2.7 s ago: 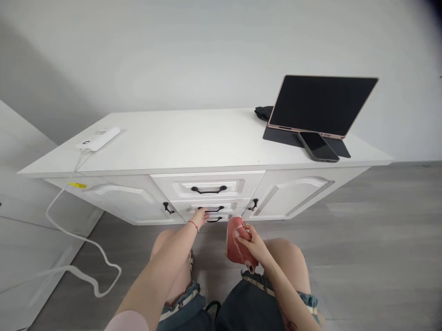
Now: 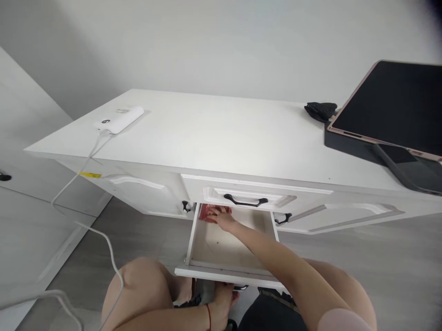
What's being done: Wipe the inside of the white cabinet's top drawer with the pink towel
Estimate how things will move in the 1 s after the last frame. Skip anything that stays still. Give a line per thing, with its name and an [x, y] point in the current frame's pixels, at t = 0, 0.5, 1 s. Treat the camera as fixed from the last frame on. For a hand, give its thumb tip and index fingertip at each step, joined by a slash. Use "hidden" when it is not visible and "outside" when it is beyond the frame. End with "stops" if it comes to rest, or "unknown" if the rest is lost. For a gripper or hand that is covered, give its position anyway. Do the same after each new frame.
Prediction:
pink towel: [211, 213] [228, 217] [244, 221]

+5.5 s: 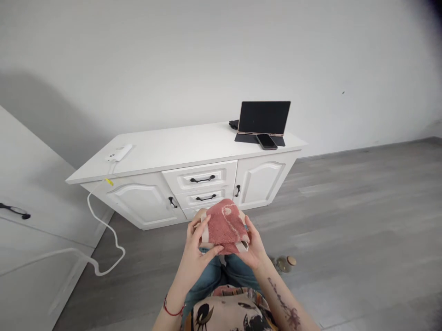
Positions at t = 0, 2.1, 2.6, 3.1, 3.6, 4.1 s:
pink towel: [225, 227] [249, 213] [218, 211] [205, 204] [189, 211] [206, 203]
left hand: [217, 242]/[208, 216] [198, 177]/[196, 179] unknown
right hand: [242, 217]/[230, 219] [251, 213]/[252, 212] [225, 203]/[222, 205] [225, 194]/[226, 183] [196, 234]/[186, 217] [222, 185]/[213, 189]

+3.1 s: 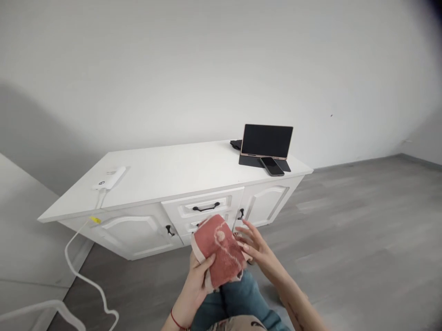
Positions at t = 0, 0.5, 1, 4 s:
pink towel: [218, 251] [202, 268] [225, 259] [232, 251]
left hand: [217, 255]/[213, 241] [203, 283]/[205, 264] [212, 269]/[216, 246] [199, 229]/[221, 239]
right hand: [245, 245]/[241, 222] [214, 305]/[202, 282] [242, 235]/[230, 236] [242, 223]/[239, 230]

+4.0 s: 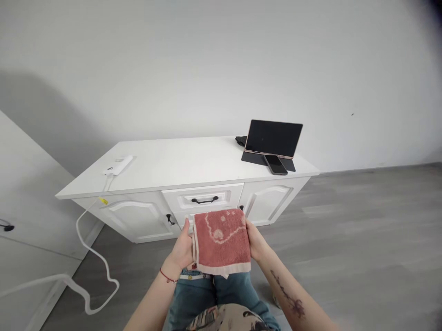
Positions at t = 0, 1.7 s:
pink towel: [221, 241] [244, 252]
left hand: [191, 217]/[212, 229] [196, 205]/[195, 203]
right hand: [235, 216]/[231, 222] [246, 257]/[240, 258]

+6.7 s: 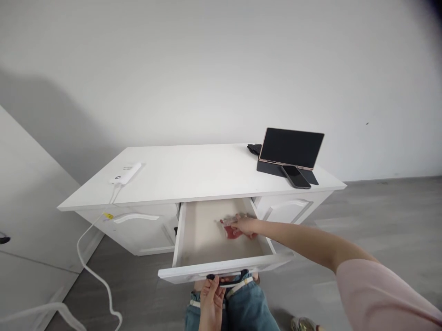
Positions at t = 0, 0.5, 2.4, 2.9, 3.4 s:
pink towel: [233, 228] [247, 246] [260, 244] [225, 249] [184, 256]
white drawer with black handle: [227, 269] [226, 269] [223, 243] stops
left hand: [217, 278]/[211, 283] [218, 275]/[213, 277] [207, 256]/[212, 252] [208, 263]/[214, 254] [180, 298]/[178, 298]
right hand: [248, 235]/[235, 231] [247, 247]/[240, 248] [267, 256]/[257, 248] unknown

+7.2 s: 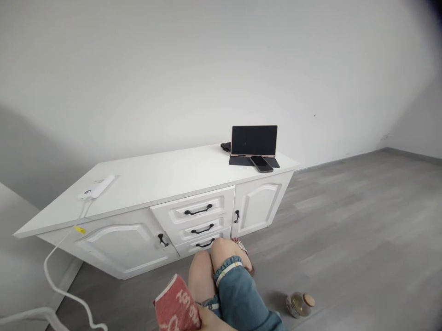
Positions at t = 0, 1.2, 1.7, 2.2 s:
pink towel: [177, 306] [226, 321] [247, 232] [257, 224]
left hand: [199, 281]/[193, 262] outside/[217, 306] [192, 250]/[193, 247] [204, 233]/[200, 232]
right hand: [198, 258]/[197, 248] outside/[221, 323] [247, 233]/[245, 235] [255, 227]/[254, 227]

